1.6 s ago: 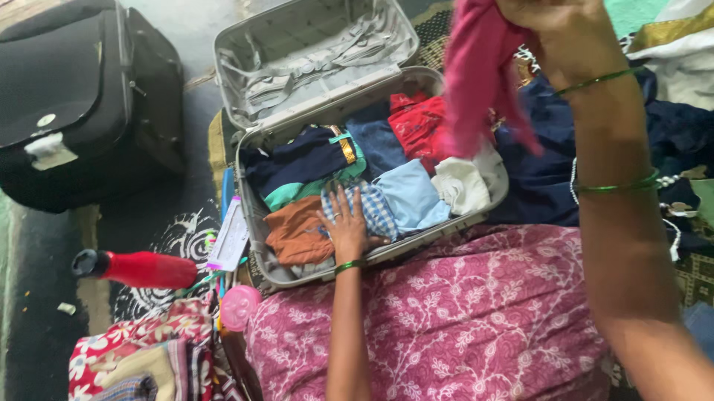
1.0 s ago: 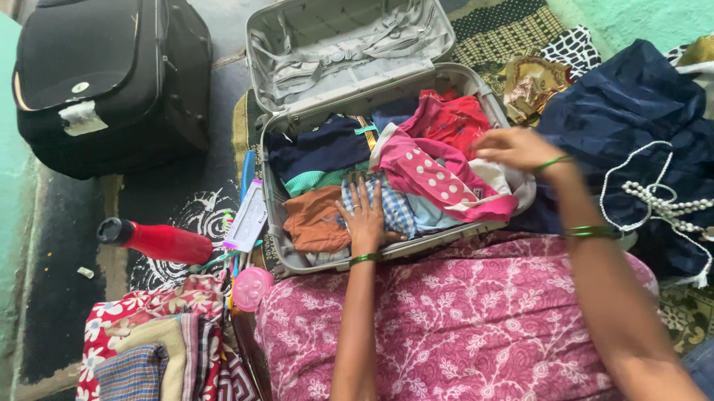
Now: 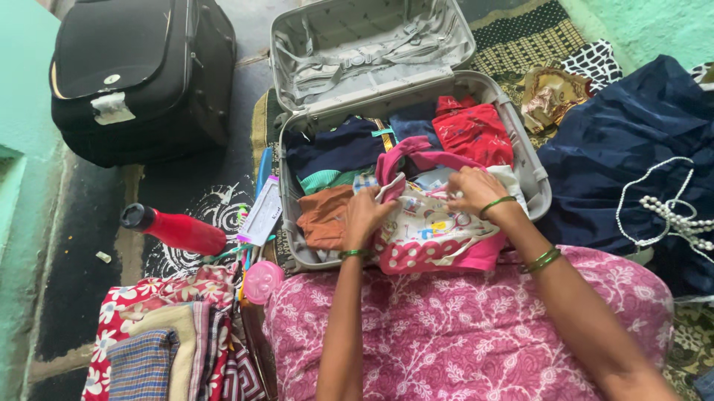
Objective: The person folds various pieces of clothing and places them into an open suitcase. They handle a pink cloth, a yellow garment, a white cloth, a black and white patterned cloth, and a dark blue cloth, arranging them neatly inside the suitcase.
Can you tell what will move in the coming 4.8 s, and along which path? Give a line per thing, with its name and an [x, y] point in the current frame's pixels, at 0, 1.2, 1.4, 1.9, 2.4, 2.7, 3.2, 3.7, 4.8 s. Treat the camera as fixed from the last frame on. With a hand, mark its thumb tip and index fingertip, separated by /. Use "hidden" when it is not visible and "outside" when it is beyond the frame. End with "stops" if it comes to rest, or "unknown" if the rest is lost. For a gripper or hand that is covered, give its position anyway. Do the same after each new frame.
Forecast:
pink child's shirt with polka dots: [433, 223] [388, 242] [392, 240] [395, 246] [392, 248] [383, 242] [379, 244] [378, 241] [403, 230]
left hand: [397, 201]/[384, 194] [324, 221]/[345, 214] [337, 239]/[347, 219] [352, 234]/[348, 218] [348, 234]/[345, 213] [346, 226]/[346, 214] [339, 229]/[340, 218] [325, 230]/[324, 224] [394, 183]/[388, 169]
right hand: [448, 205]/[452, 193] [415, 206]/[415, 196] [417, 198]/[408, 189] [420, 218]/[410, 196] [425, 218]/[421, 209] [423, 190]/[393, 179] [420, 196]/[385, 182] [445, 218]/[426, 188] [395, 168]/[404, 165]

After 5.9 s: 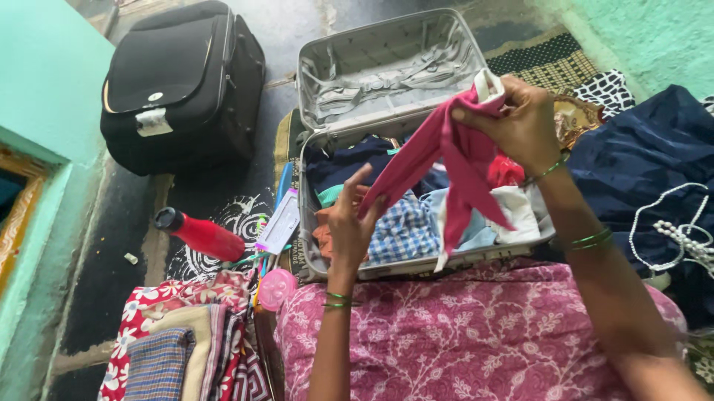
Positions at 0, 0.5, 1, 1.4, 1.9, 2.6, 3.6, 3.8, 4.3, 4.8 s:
pink child's shirt with polka dots: [448, 156] [466, 157] [486, 153] [437, 132] [460, 174] [465, 174] [420, 164] [429, 139] [400, 214] [403, 223]
left hand: [382, 199]/[367, 172] [419, 190]/[400, 179] [410, 196]/[402, 192] [346, 139]/[343, 136] [436, 254]/[433, 250] [408, 133]/[396, 126] [406, 233]/[395, 198] [368, 206]/[359, 187] [376, 235]/[378, 200] [413, 248]/[397, 200]
right hand: [456, 111]/[468, 96] [475, 106]/[482, 98] [519, 100]/[526, 89] [503, 104]/[510, 89] [526, 165]/[513, 152] [536, 192]/[528, 191] [447, 189]/[423, 149] [441, 147]/[445, 107] [414, 228]/[399, 204] [411, 242]/[404, 204]

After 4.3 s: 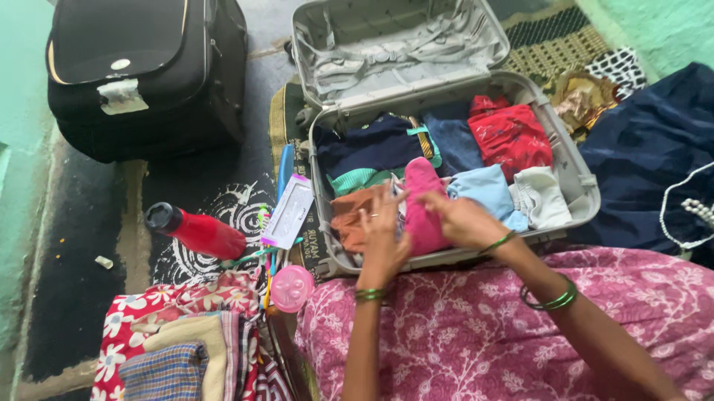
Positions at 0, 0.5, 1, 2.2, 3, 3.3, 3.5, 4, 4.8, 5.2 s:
yellow embroidered garment with cream lining: [580, 100] [580, 100] [580, 100] [613, 96] [564, 127] [529, 139] [522, 133] [513, 118] [425, 172] [427, 186]
left hand: [403, 232]/[405, 192] [437, 243]/[417, 191] [454, 214]/[431, 173] [461, 208]/[433, 176] [444, 214]/[411, 195] [446, 194]/[405, 174] [424, 185]/[414, 168] [354, 129]/[358, 113] [295, 225]/[280, 225] [423, 265]/[431, 277]
right hand: [443, 222]/[422, 196] [432, 236]/[422, 195] [444, 215]/[439, 185] [671, 60]/[692, 56] [471, 163]/[447, 144] [568, 142]/[554, 114] [598, 104]/[594, 91] [597, 86]/[604, 78] [455, 245]/[442, 237] [430, 251]/[438, 252]

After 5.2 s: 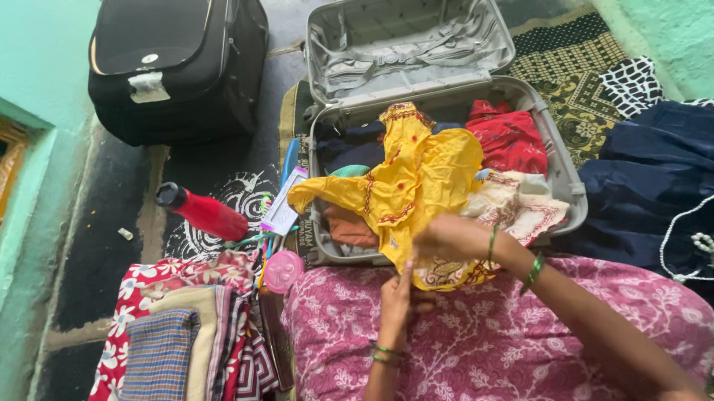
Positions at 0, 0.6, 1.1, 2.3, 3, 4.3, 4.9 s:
yellow embroidered garment with cream lining: [422, 192] [417, 204] [422, 173] [498, 245] [503, 192] [519, 129] [537, 116]
left hand: [412, 265]/[421, 277] [412, 273]/[397, 265] [349, 199]/[332, 185] [417, 263]/[411, 242] [501, 129]/[481, 135] [502, 82]/[486, 80] [499, 113]/[502, 81]
right hand: [419, 253]/[427, 254] [370, 185]/[375, 177] [507, 180]/[497, 160] [624, 234]/[593, 219] [512, 135]/[518, 117] [544, 85]/[569, 81] [586, 60]/[577, 60]

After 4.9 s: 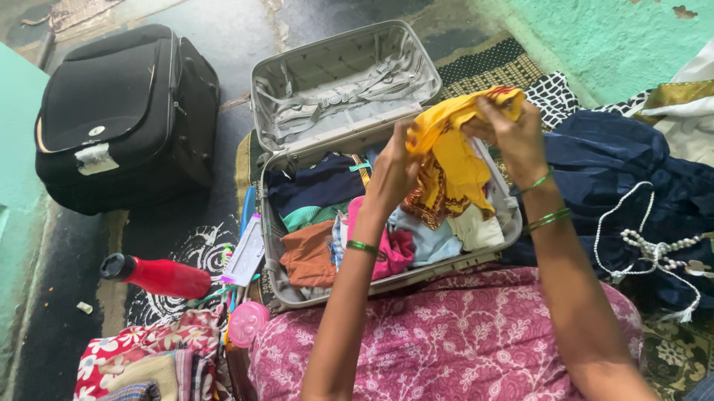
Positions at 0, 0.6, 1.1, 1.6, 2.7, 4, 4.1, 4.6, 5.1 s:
yellow embroidered garment with cream lining: [452, 154] [435, 129] [447, 131] [406, 127] [453, 194] [379, 165] [319, 202] [319, 247] [318, 248]
left hand: [420, 154]/[415, 127] [460, 188]/[410, 165] [383, 188]/[374, 185] [296, 160]/[277, 138] [400, 135]/[390, 128] [260, 265]/[260, 251] [251, 267]/[250, 253] [327, 251]/[320, 227] [335, 260]/[320, 229]
right hand: [481, 103]/[475, 102] [471, 104]/[460, 86] [487, 101]/[491, 81] [486, 101]/[498, 85] [517, 216]/[518, 221] [376, 202]/[395, 179] [334, 237]/[336, 200] [355, 235]/[363, 218] [333, 247]/[331, 231]

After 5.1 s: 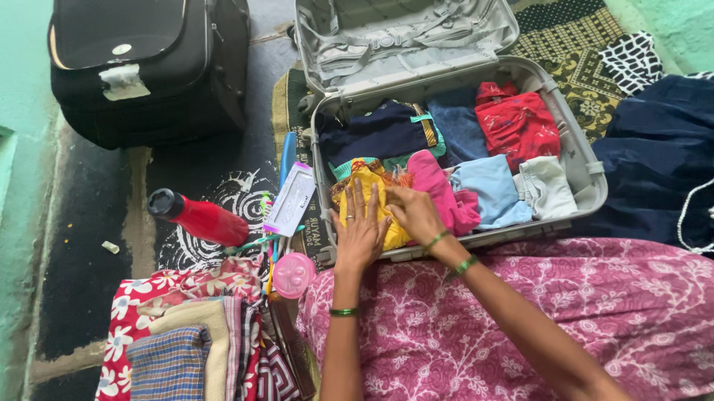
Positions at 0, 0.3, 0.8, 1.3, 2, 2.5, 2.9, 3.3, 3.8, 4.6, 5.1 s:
yellow embroidered garment with cream lining: [370, 204] [371, 206] [376, 219] [369, 216] stops
flat white and purple packet: [290, 199] [290, 199] [290, 199] [289, 194] [249, 192] [257, 199] stops
dark blue dress with pearl string: [658, 162] [658, 162] [658, 162] [658, 162] [658, 162] [658, 162] [658, 162] [658, 162] [658, 162] [699, 191] [697, 200]
left hand: [388, 217]/[375, 184] [396, 221]/[374, 183] [391, 231]/[382, 192] [298, 210]/[287, 193] [273, 197]/[253, 190] [390, 220]/[372, 186] [393, 215]/[375, 184] [445, 207]/[432, 175] [457, 216]/[442, 180] stops
right hand: [390, 203]/[388, 186] [399, 208]/[384, 178] [398, 237]/[384, 198] [397, 236]/[384, 196] [394, 239]/[383, 199] [394, 219]/[388, 190] [394, 217]/[390, 192] [506, 169]/[512, 137] [506, 183]/[508, 151] outside [647, 131]/[683, 83]

